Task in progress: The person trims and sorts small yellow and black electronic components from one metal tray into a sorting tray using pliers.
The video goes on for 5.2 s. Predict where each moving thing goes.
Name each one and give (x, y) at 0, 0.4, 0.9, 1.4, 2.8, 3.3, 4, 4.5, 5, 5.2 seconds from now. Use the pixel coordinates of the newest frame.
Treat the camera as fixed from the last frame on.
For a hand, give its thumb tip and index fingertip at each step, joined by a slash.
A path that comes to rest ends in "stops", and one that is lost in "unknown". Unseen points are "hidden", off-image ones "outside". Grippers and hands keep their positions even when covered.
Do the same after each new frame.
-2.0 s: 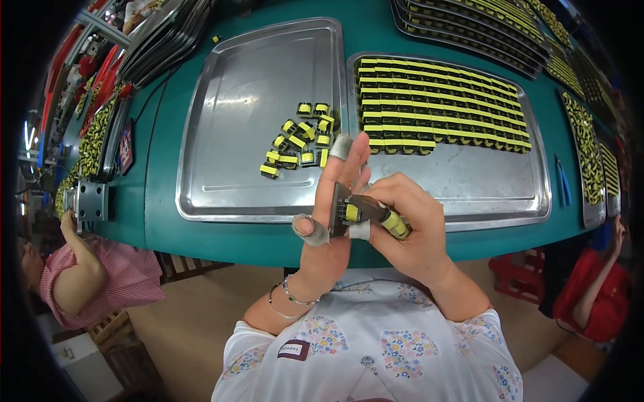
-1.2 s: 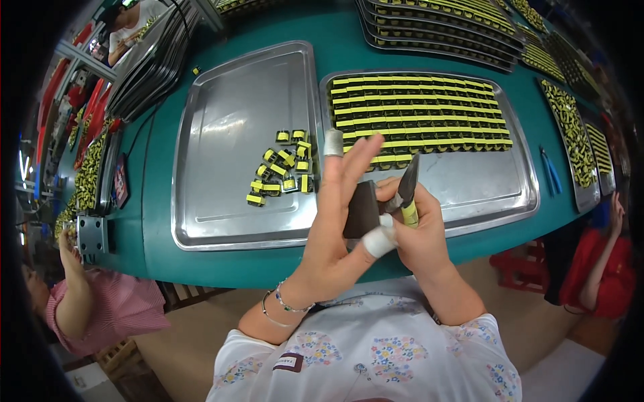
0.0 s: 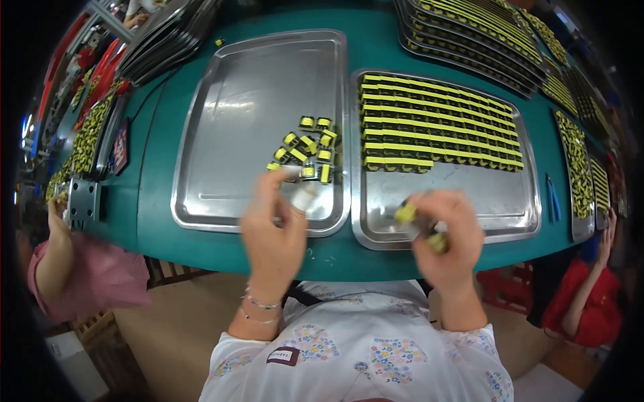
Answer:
yellow-handled needle-nose pliers: (431, 231) (452, 169) (444, 169) (451, 171) (398, 217) (392, 223) (392, 224) (415, 214) (405, 208) (405, 214)
small square metal plate: (279, 215) (253, 201) (218, 205) (286, 207) (311, 224) (310, 227) (315, 225) (312, 218) (309, 223) (302, 213)
yellow and black component: (406, 213) (438, 169) hidden hidden (432, 166) stops
yellow and black component: (274, 167) (265, 185) (243, 182) (320, 198) (350, 208) (349, 210) (354, 210) (354, 209) (375, 219) (374, 217)
left hand: (308, 191)/(294, 176) (266, 195)/(255, 178) (240, 190)/(231, 166) (311, 205)/(316, 176) (357, 225)/(340, 193) (355, 224)/(337, 193) (358, 224)/(345, 193) (344, 209)/(343, 182) (328, 206)/(337, 188) (254, 197)/(306, 166)
right hand: (419, 228)/(414, 202) (453, 177)/(455, 159) (446, 179)/(446, 161) (445, 179)/(452, 165) (393, 227)/(403, 212) (396, 229)/(401, 222) (396, 234)/(401, 222) (391, 223)/(397, 209) (381, 223)/(370, 207) (375, 229)/(374, 205)

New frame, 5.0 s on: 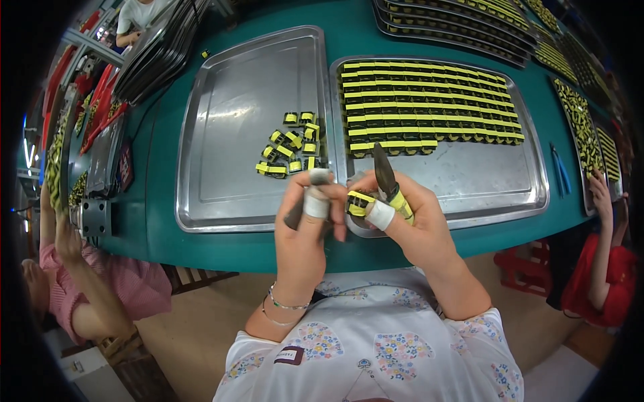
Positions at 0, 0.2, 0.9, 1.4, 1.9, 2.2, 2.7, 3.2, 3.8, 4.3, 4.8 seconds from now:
yellow-handled needle-nose pliers: (392, 191) (393, 197) (400, 235) (429, 230) (455, 216) (482, 191) (501, 191) (529, 210) (482, 187) (439, 114) (360, 118)
small square metal plate: (296, 213) (288, 204) (274, 248) hidden hidden hidden hidden hidden hidden hidden hidden
metal tray with a few components: (256, 134) (256, 134) (256, 134) (248, 143) (246, 137) (252, 136) (276, 155) (286, 153) (268, 159) (190, 141) (91, 215)
yellow and black component: (359, 204) (358, 202) (355, 231) (384, 234) (410, 215) (444, 184) (467, 178) (498, 189) (462, 168) (377, 79) (317, 134)
left hand: (311, 195)/(323, 177) (240, 193)/(289, 158) (298, 235)/(294, 201) (262, 254)/(269, 241) (266, 247)/(269, 235) (297, 240)/(295, 233) (351, 261)/(355, 261) (359, 270)/(360, 263) (349, 261)/(357, 256) (213, 238)/(204, 232) (120, 289)/(110, 279)
right hand: (368, 208)/(357, 193) (362, 215)/(360, 191) (357, 250)/(361, 219) (384, 249)/(391, 219) (411, 229)/(419, 201) (443, 200)/(448, 172) (472, 193)/(472, 162) (503, 206)/(504, 176) (486, 176)/(460, 149) (437, 68)/(352, 61) (339, 117)/(300, 118)

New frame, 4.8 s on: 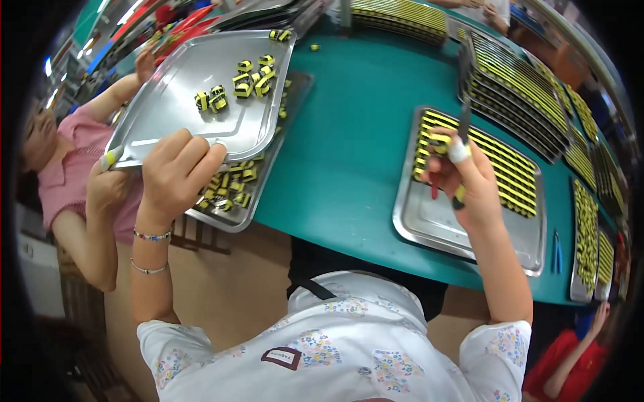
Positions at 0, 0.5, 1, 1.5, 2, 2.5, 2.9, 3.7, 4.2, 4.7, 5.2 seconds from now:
yellow-handled needle-nose pliers: (462, 146) (447, 154) (469, 168) (477, 164) (332, 138) (401, 152) (421, 160) (300, 153) (295, 155) (282, 161) (321, 200)
small square metal plate: hidden hidden hidden hidden (151, 244) (163, 225) (156, 227) hidden hidden hidden hidden
metal tray with a few components: (206, 98) (153, 134) (135, 94) stops
metal tray heaped with components: (241, 171) (241, 171) (241, 171) (230, 148) (219, 155) (219, 155) (219, 155) (228, 146) (219, 144) (226, 142) (221, 136)
yellow and black component: (439, 144) (429, 151) (453, 166) (462, 160) (314, 149) (382, 159) (399, 164) (285, 152) (285, 165) (271, 176) (299, 210)
yellow and black component: hidden hidden hidden hidden hidden (266, 68) (266, 68) (266, 68) (266, 68) (266, 68) (226, 72)
left hand: (210, 164)/(216, 147) (170, 209)/(169, 198) (149, 210)/(145, 206) (148, 191)/(148, 184) (149, 226)/(143, 218) (155, 212)/(150, 204) (150, 213)/(145, 203) (178, 151)/(182, 144) (189, 147)/(191, 138) (199, 134)/(203, 124) (221, 76)/(228, 67)
right hand: (457, 140)/(430, 133) (443, 144)/(423, 143) (465, 161)/(447, 156) (475, 157)/(457, 149) (319, 140)/(316, 145) (389, 154)/(380, 153) (408, 158)/(397, 156) (284, 145)/(285, 157) (279, 155)/(290, 170) (267, 165)/(279, 176) (296, 213)/(304, 202)

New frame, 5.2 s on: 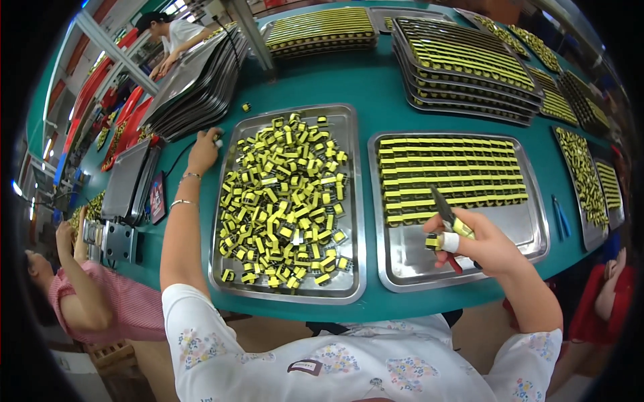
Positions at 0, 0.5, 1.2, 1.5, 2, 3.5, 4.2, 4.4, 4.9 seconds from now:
yellow-handled needle-nose pliers: (452, 223) (463, 248) (450, 242) (447, 254) (425, 283) (425, 297) (421, 322) (444, 316) (467, 209)
small square metal plate: hidden (238, 169) (372, 255) (383, 259) (388, 272) (391, 276) (362, 282) (353, 283) (335, 286)
yellow and black component: (434, 241) (443, 265) (430, 247) (413, 264) (400, 274) (399, 282) (407, 305) (422, 298) (449, 247)
left hand: (214, 142)/(218, 130) (248, 156)/(257, 136) (343, 238)/(364, 219) (338, 242)/(385, 207) (344, 270)/(391, 205) (359, 255)/(400, 221) (407, 276)/(423, 249) (392, 277)/(398, 251) (325, 272)/(347, 254)
right hand: (439, 244)/(428, 233) (451, 266)/(438, 251) (447, 243)/(423, 238) (418, 271)/(416, 251) (412, 285)/(406, 262) (421, 289)/(406, 274) (414, 306)/(408, 293) (433, 300)/(426, 287) (472, 217)/(470, 202)

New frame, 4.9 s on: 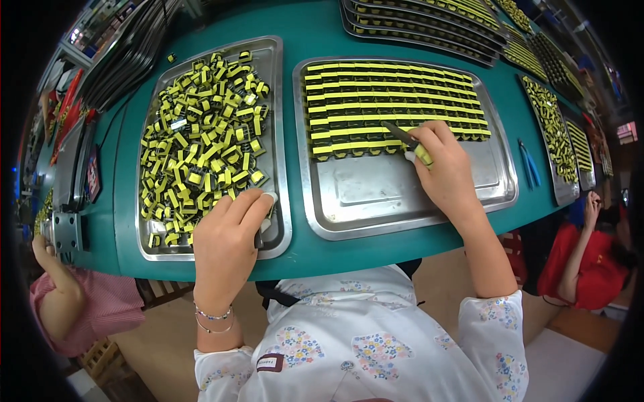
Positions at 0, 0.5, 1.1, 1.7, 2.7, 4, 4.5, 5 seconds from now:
yellow-handled needle-nose pliers: (413, 146) (420, 171) (348, 214) (350, 214) (374, 203) (350, 233) (355, 225) (354, 234)
small square metal plate: (259, 237) (224, 226) (260, 223) (263, 234) (270, 222) (288, 222) (298, 226) (299, 227)
yellow and black component: (383, 189) (407, 144) stops
yellow and black component: (257, 204) (253, 199) (297, 205) (299, 210) (310, 208) (316, 220) (317, 224) (315, 230)
left hand: (248, 223)/(266, 201) (251, 217)/(245, 184) (299, 221)/(294, 183) (309, 227)/(287, 193) (304, 217)/(300, 185) (210, 234)/(286, 141) (236, 244)/(297, 148) (241, 236)/(303, 148)
right hand: (420, 156)/(415, 138) (410, 181)/(411, 166) (355, 226)/(347, 204) (353, 224)/(358, 206) (351, 219)/(353, 200) (330, 233)/(318, 207) (334, 235)/(324, 212) (333, 235)/(323, 218)

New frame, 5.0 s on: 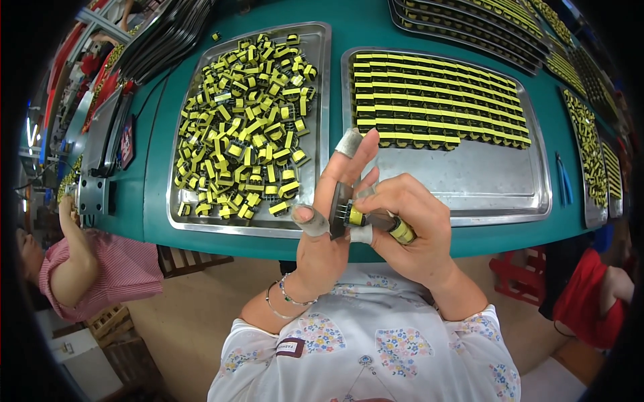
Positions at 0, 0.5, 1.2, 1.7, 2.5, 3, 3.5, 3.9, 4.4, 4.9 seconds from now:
yellow-handled needle-nose pliers: (391, 225) (389, 228) (408, 221) (405, 185) (367, 214) (326, 245) (327, 248) (490, 179) (467, 145) (491, 162)
small square metal plate: (340, 210) (339, 212) (349, 229) (363, 215) (325, 190) (324, 188) (318, 187) (255, 193) (253, 196) (236, 190)
yellow and black component: (354, 216) (352, 216) (363, 225) (353, 219) (337, 209) (393, 188) (442, 169) (474, 156) (470, 149) (466, 144)
left hand: (283, 211)/(351, 134) (285, 218)/(344, 132) (385, 268)/(333, 136) (388, 227)/(328, 134) (317, 198)/(339, 147) (306, 174)/(343, 157) (295, 173)/(335, 162) (273, 178)/(272, 154) (273, 177)/(272, 156) (249, 171)/(251, 143)
right hand: (371, 224)/(363, 206) (369, 225)/(359, 206) (364, 235)/(367, 214) (378, 220)/(370, 190) (354, 230)/(350, 195) (342, 238)/(337, 224) (346, 238)/(341, 231) (477, 182)/(483, 152) (470, 157)/(470, 138) (484, 166)/(486, 158)

